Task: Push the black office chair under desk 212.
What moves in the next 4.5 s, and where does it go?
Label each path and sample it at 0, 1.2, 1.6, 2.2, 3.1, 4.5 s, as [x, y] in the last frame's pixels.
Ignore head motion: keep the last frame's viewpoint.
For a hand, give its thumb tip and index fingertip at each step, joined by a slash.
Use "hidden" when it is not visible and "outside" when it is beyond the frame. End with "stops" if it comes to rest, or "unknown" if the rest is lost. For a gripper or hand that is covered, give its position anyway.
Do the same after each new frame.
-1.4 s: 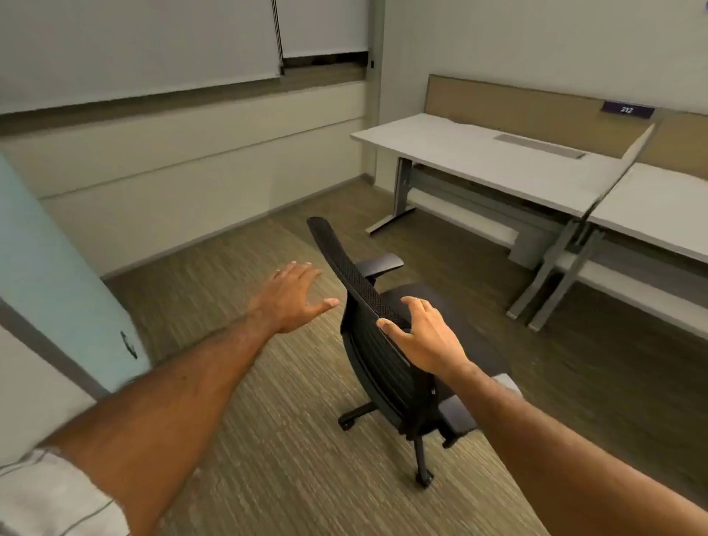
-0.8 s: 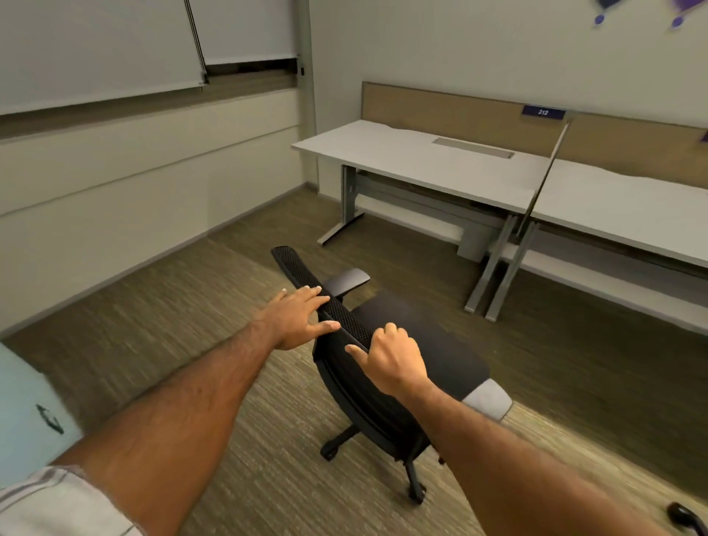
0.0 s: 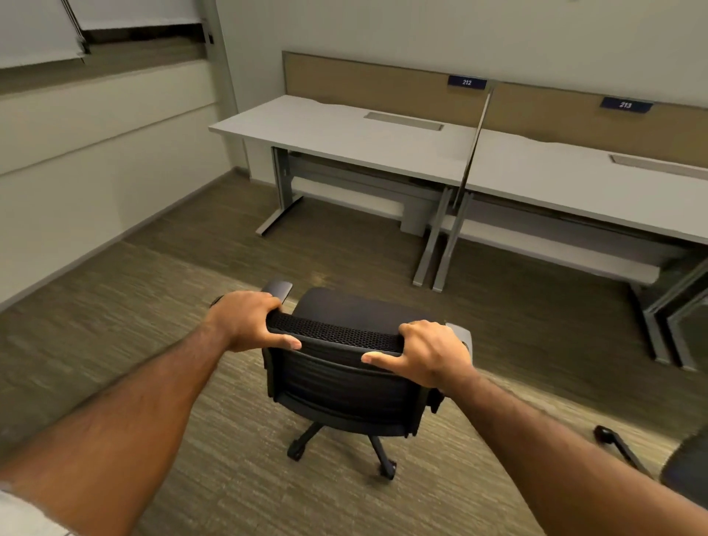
black mesh office chair: [345, 370] [325, 232] [283, 200] [257, 162] [230, 133] [255, 131]
left hand: [300, 342]/[276, 319] [300, 211]/[283, 215] [261, 179]/[253, 184] [240, 134]/[236, 149] [217, 112]/[217, 125] [307, 170]/[331, 161]
right hand: [363, 355]/[408, 353] [342, 213]/[366, 219] [296, 183]/[323, 189] [266, 142]/[290, 152] [232, 120]/[256, 132] [319, 187]/[355, 186]

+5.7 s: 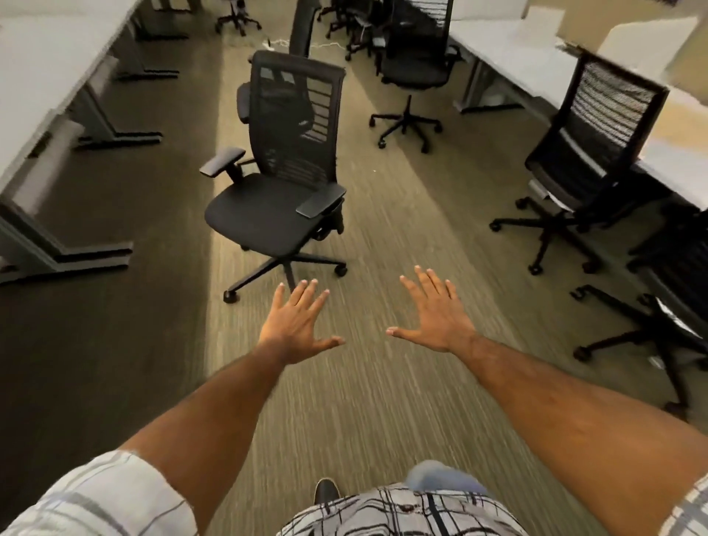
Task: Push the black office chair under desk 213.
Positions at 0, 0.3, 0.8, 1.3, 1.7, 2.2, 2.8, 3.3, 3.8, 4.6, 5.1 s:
black mesh office chair: [282, 193] [282, 193] [282, 193] [282, 193] [282, 193] [283, 181] [277, 193] [290, 190] [281, 192] [233, 233] [183, 282]
left hand: [344, 332]/[328, 281] [374, 266]/[356, 230] [391, 186]/[365, 171] [372, 145]/[346, 148] [357, 120]/[332, 135] [344, 52]/[324, 72] [322, 62]/[304, 75] [333, 63]/[322, 94] [318, 62]/[310, 95] [265, 99]/[255, 135] [201, 131]/[186, 168]
right hand: [388, 326]/[406, 271] [406, 262]/[418, 223] [423, 178]/[425, 151] [407, 129]/[397, 111] [379, 94]/[366, 85] [343, 59]/[325, 52] [313, 55]/[288, 52] [311, 60]/[292, 79] [296, 59]/[278, 75] [242, 85]/[224, 109] [176, 126]/[158, 146]

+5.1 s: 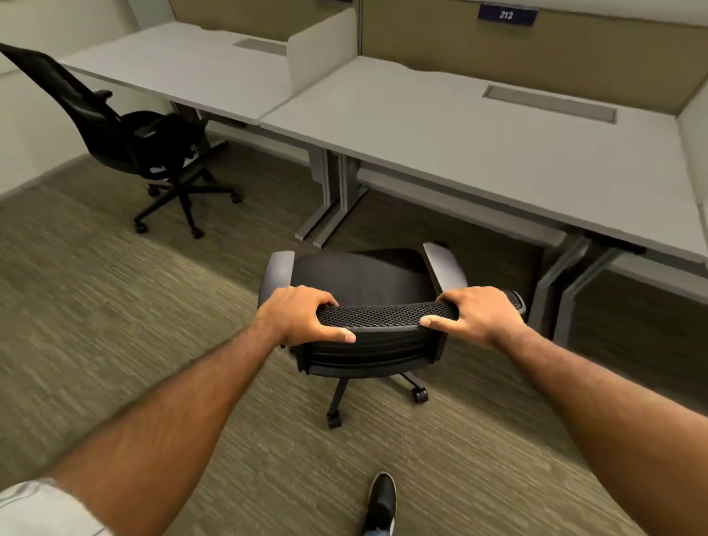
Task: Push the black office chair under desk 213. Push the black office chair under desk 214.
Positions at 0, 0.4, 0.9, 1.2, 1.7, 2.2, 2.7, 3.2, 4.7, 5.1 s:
black mesh office chair: [365, 326] [355, 283] [340, 248] [337, 235] [339, 235] [361, 247] stops
left hand: [356, 335]/[339, 306] [322, 241]/[313, 230] [273, 173]/[277, 174] [273, 157]/[275, 159] [270, 150]/[280, 156] [332, 182]/[353, 162] [394, 287]/[429, 250] outside/[551, 524] unknown
right hand: [419, 320]/[440, 308] [377, 246]/[408, 246] [309, 185]/[345, 198] [302, 167]/[336, 183] [304, 165]/[336, 178] [351, 203]/[391, 188] [434, 340]/[497, 334] outside unknown

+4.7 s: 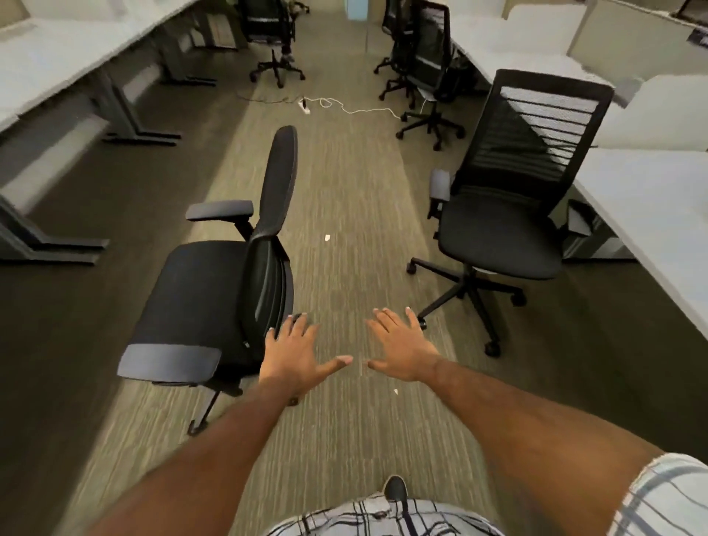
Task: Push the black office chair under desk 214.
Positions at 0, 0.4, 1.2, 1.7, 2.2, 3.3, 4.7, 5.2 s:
black mesh office chair: [227, 298] [227, 298] [229, 298] [237, 294] [209, 296] [71, 337] outside outside
left hand: [354, 348]/[318, 311] [367, 219]/[337, 193] [301, 191]/[266, 197] [299, 182]/[263, 216] [241, 187]/[212, 224] outside outside outside
right hand: [364, 353]/[367, 310] [359, 248]/[356, 216] [272, 155]/[269, 153] [273, 152]/[284, 157] [224, 153]/[235, 159] [6, 182]/[35, 189] outside outside

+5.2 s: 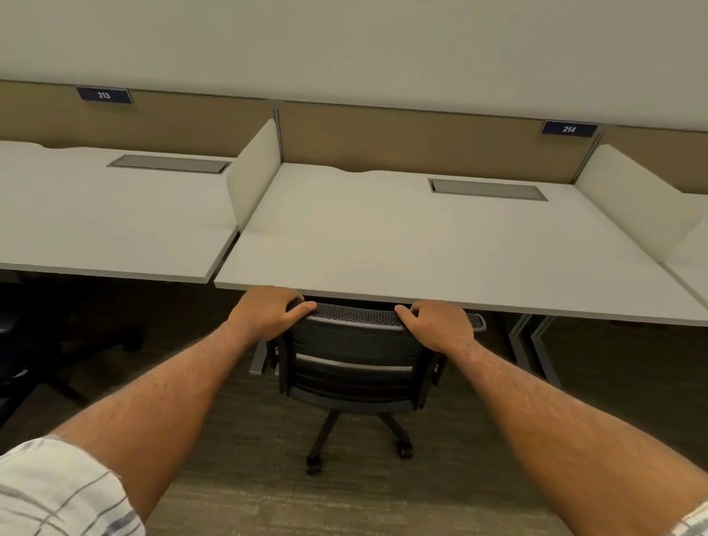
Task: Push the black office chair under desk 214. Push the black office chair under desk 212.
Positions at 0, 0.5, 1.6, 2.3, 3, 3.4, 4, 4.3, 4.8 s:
black mesh office chair: [354, 359] [331, 344] [331, 344] hidden hidden hidden hidden hidden hidden
left hand: [316, 303]/[299, 312] [310, 354]/[277, 311] unknown
right hand: [396, 306]/[413, 326] [404, 326]/[413, 294] outside outside outside outside outside outside outside

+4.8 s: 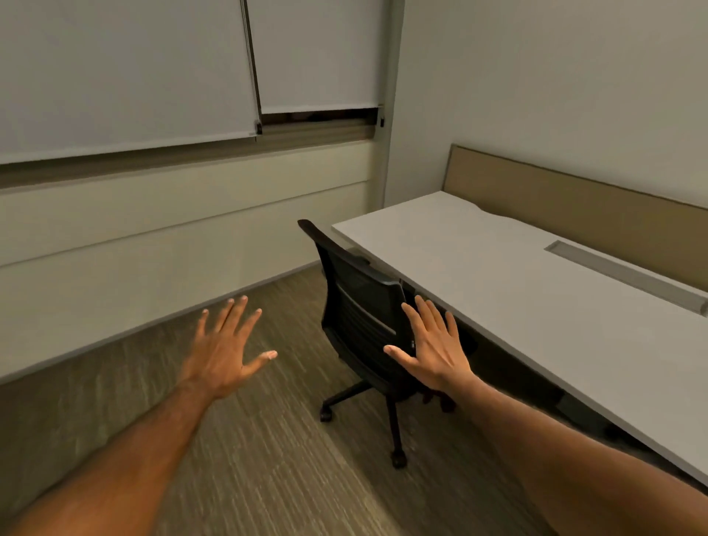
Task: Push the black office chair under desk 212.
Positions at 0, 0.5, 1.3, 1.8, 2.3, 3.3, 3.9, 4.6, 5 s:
black mesh office chair: [376, 332] [376, 332] [365, 332] [363, 329] [371, 354] [428, 353] [452, 344] [445, 338] [445, 338]
left hand: [277, 341]/[256, 315] [307, 251]/[302, 227] [319, 243]/[328, 248] [319, 255]/[327, 254] [327, 278]/[339, 277] [405, 274]/[418, 283] [437, 276]/[441, 283] [439, 280]/[453, 271] [457, 335]/[497, 315]
right hand: [385, 339]/[404, 298] [350, 245]/[370, 225] [339, 256]/[366, 285] [338, 274]/[367, 292] [362, 297]/[388, 328] [471, 311]/[482, 339] [507, 310]/[518, 337] [511, 310]/[542, 310] [505, 361]/[556, 364]

